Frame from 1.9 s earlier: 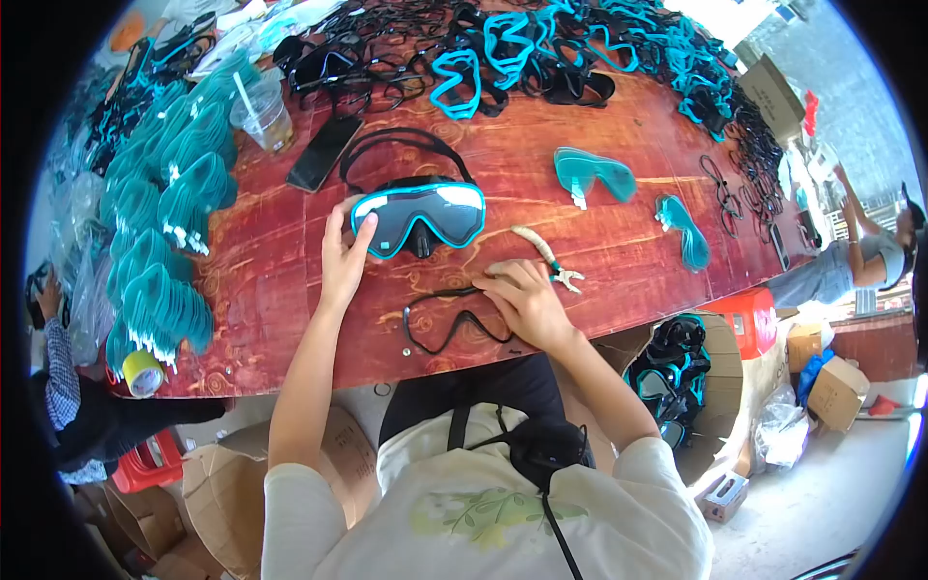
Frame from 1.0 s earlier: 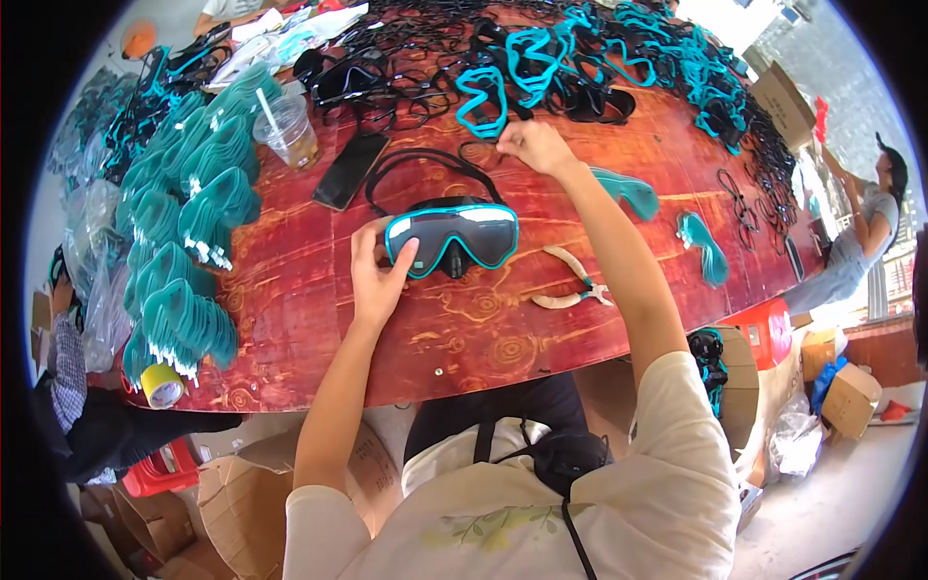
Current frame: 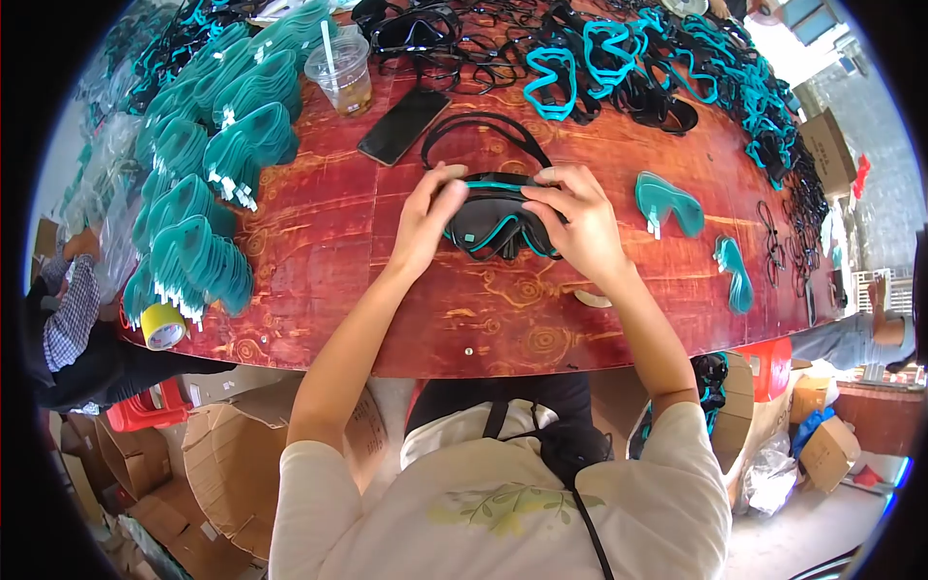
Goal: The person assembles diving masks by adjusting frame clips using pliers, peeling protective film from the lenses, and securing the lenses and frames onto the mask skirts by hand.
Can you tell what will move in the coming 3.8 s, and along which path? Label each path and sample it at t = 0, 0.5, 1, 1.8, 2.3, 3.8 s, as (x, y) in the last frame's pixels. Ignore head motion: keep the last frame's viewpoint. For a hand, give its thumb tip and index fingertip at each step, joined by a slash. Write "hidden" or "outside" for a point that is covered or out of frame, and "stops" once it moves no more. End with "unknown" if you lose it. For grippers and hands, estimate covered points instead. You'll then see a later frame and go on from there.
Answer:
teal and black diving mask: (500, 216) (500, 217) (505, 226) (523, 225) (521, 247) (535, 239)
thin black mask retaining frame: (502, 219) (500, 222) (504, 232) (523, 227) (521, 259) (537, 243)
pliers with cream wrapped handles: (594, 299) (594, 299) (594, 299) (594, 299) (574, 241) (589, 224)
left hand: (461, 186)/(464, 171) (489, 217)/(475, 194) (492, 228)/(481, 206) (468, 201)/(476, 187) (502, 240)/(497, 230) (514, 218)/(509, 198)
right hand: (532, 207)/(531, 192) (523, 213)/(526, 191) (527, 219)/(525, 201) (583, 297)/(603, 254) (689, 252)/(640, 136) (570, 229)/(576, 218)

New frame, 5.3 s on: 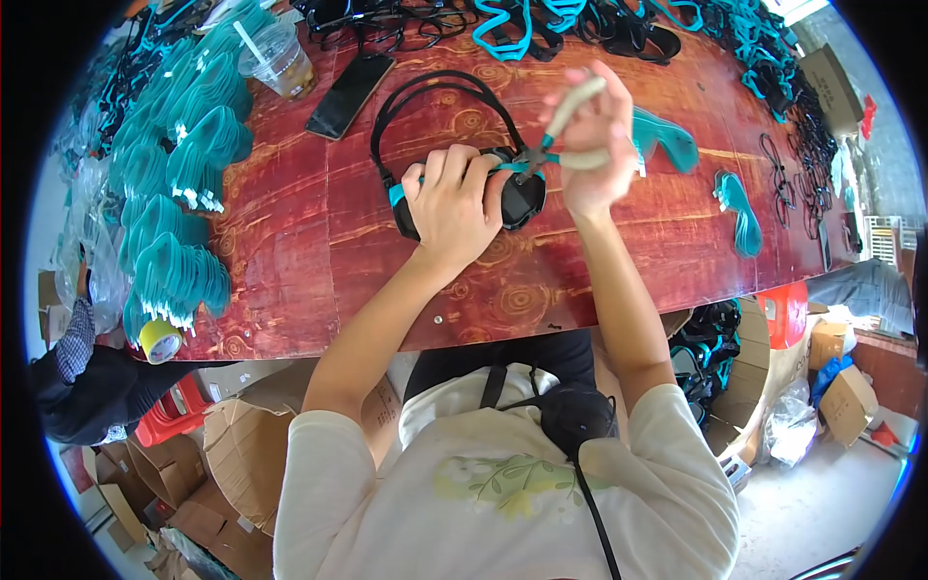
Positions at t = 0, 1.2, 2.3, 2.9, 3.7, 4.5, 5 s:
thin black mask retaining frame: (505, 200) (508, 206) (511, 207) (511, 208) (482, 207) stops
pliers with cream wrapped handles: (548, 152) (663, 240) (660, 269) (647, 275) (612, 245) (616, 251) (630, 261)
left hand: (501, 171)/(494, 163) (501, 177)/(492, 171) (505, 172)/(493, 165) (503, 171)/(494, 164) (614, 266)/(606, 196) (596, 248)/(622, 227) (491, 177)/(486, 171)
right hand: (621, 127)/(595, 62) (713, 170)/(704, 203) (691, 170)/(707, 219) (676, 171)/(695, 222) (671, 165)/(624, 166) (655, 218)/(643, 226) (673, 242)/(659, 254)

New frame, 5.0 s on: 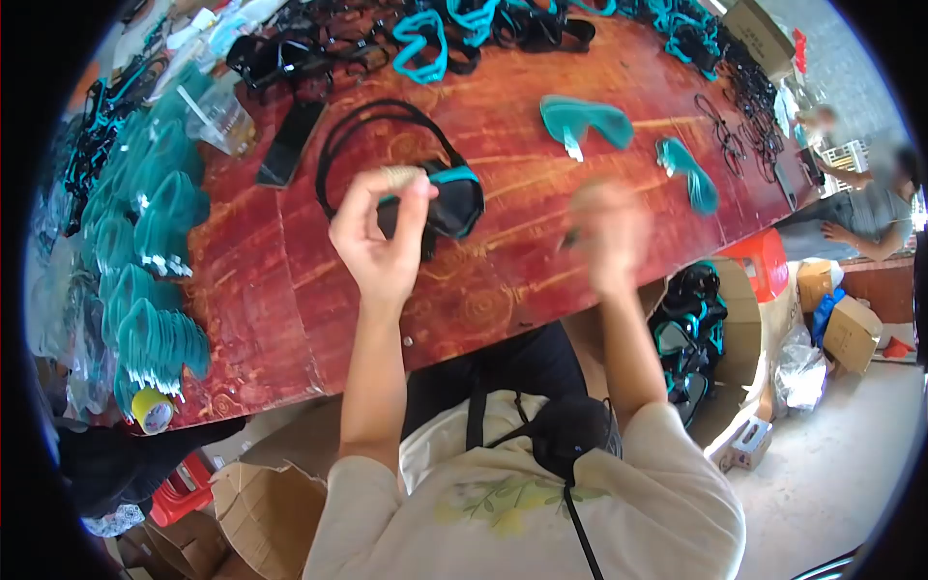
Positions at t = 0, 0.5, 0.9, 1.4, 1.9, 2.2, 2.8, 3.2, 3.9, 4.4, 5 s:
teal and black diving mask: (423, 207) (423, 207) (423, 207) (423, 207) (423, 207) (423, 207) (423, 207) (423, 207) (420, 219) (391, 264) (392, 269)
thin black mask retaining frame: (435, 210) (435, 210) (435, 210) (435, 210) (435, 210) (435, 210) (435, 210) (435, 210) (430, 228) (395, 281) (391, 286)
pliers with cream wrapped handles: (577, 236) (616, 241) (569, 245) (547, 226) (556, 230) (566, 247) (599, 226) (581, 242) (553, 256) stops
left hand: (418, 183)/(412, 179) (422, 171)/(414, 168) (610, 289)/(565, 166) (586, 200)/(575, 209) (604, 223)/(595, 228) (611, 238)/(600, 244) (595, 118)/(598, 156) (550, 181)/(571, 205) (445, 216)/(454, 167) (363, 266)/(313, 252) (357, 263)/(338, 249)
right hand: (611, 204)/(602, 221) (685, 225)/(673, 224) (629, 209)/(586, 166) (701, 282)/(691, 281) (738, 281)/(724, 284) (745, 288)/(730, 292) (679, 262)/(678, 258) (603, 229)/(600, 223) (546, 272)/(547, 253) (440, 275)/(453, 222) (433, 266)/(440, 220)

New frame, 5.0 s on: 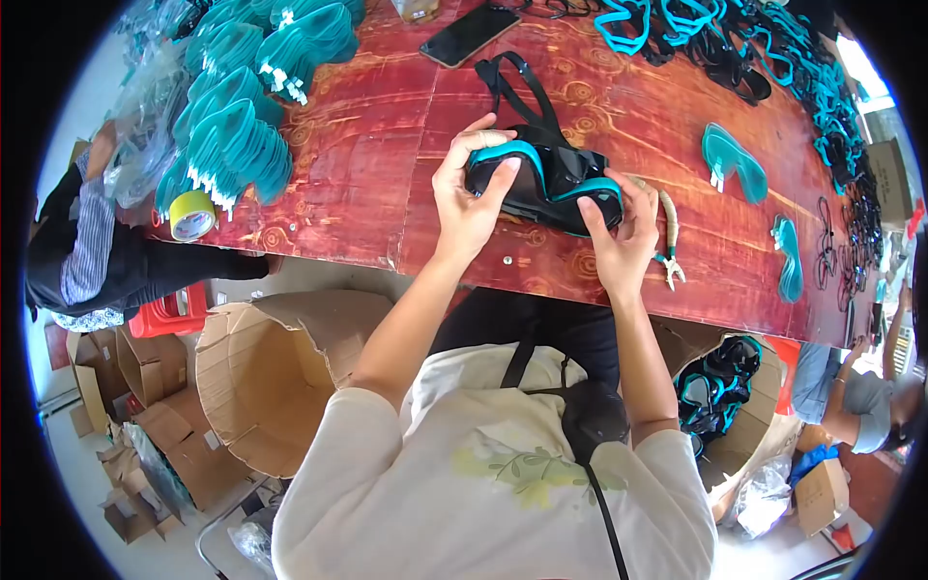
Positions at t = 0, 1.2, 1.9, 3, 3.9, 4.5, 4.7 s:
teal and black diving mask: (544, 186) (586, 176) (593, 216) (583, 281) (584, 315) (609, 328) (621, 321)
thin black mask retaining frame: (541, 199) (579, 190) (590, 229) (578, 300) (571, 346) hidden hidden
left hand: (517, 162)/(508, 140) (587, 133)/(554, 83) (634, 211)/(568, 122) (604, 305)/(606, 271) (580, 335)/(589, 320) (624, 353)/(627, 328) (642, 357)/(630, 309)
right hand: (577, 204)/(607, 170) (598, 194)/(580, 167) (606, 282)/(623, 182) (611, 311)/(640, 285) (585, 374)/(636, 332) (626, 355)/(664, 342) (631, 348)/(665, 328)

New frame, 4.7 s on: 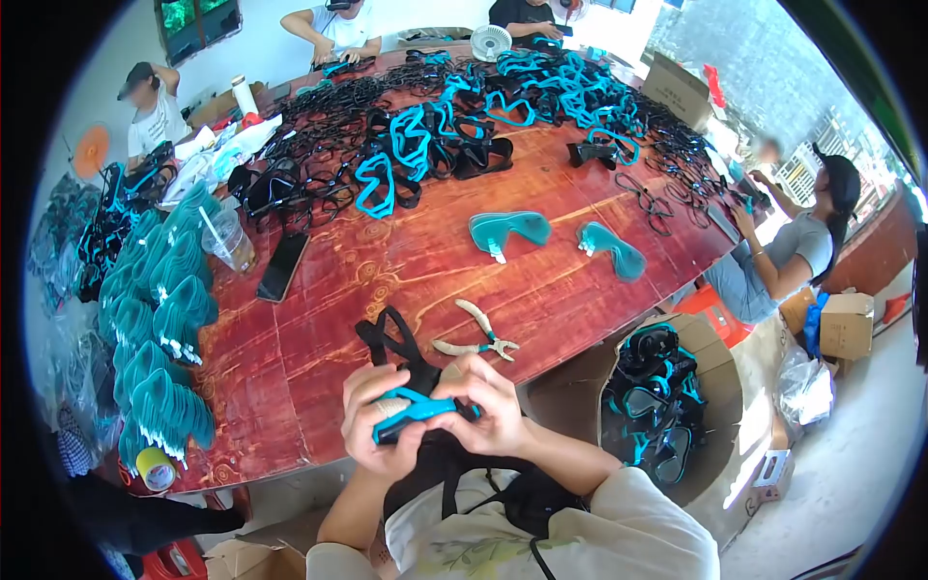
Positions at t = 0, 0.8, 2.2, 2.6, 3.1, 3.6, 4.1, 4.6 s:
teal and black diving mask: (423, 412) (347, 351) (351, 358) (342, 350) (342, 374) stops
pliers with cream wrapped handles: (490, 344) (490, 344) (377, 337) (392, 316) (470, 347) stops
left hand: (431, 424)/(401, 402) (344, 349)/(333, 339) (358, 353)/(346, 346) (289, 362)/(285, 349) (328, 395)/(291, 366) (355, 370)/(341, 340) (356, 370)/(341, 346) (363, 367)/(356, 350)
right hand: (423, 424)/(433, 398) (431, 356)/(449, 294) (425, 345)/(389, 242) (368, 387)/(394, 290) (392, 373)/(389, 343) (423, 344)/(431, 320) (366, 362)/(362, 339) (376, 366)/(377, 349)

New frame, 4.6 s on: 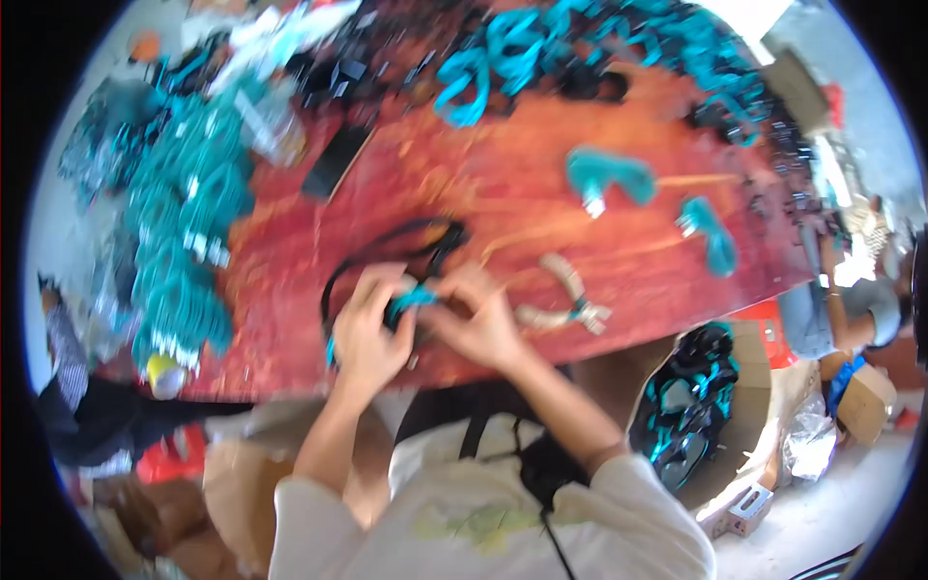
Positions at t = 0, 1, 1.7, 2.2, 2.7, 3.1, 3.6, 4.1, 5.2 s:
teal and black diving mask: (389, 313) (399, 320) (393, 324) (391, 328) (389, 327) (389, 328) (386, 329) (386, 331) (407, 346)
pliers with cream wrapped handles: (579, 309) (579, 309) (579, 309) (463, 286) (426, 301) (424, 293) (418, 298) (476, 305) (471, 360)
left hand: (410, 309)/(406, 289) (406, 306)/(404, 294) (409, 304)/(404, 293) (410, 304)/(406, 293) (404, 305)/(405, 294) (406, 306)/(404, 291) (407, 301)/(411, 288) (407, 311)/(407, 295) (435, 347)/(436, 330)
right hand: (427, 309)/(432, 290) (427, 303)/(424, 289) (524, 291)/(540, 266) (537, 250)/(501, 190) (484, 288)/(467, 209) (484, 259)/(453, 210) (463, 263)/(437, 209) (534, 328)/(526, 223) (536, 401)/(532, 289)

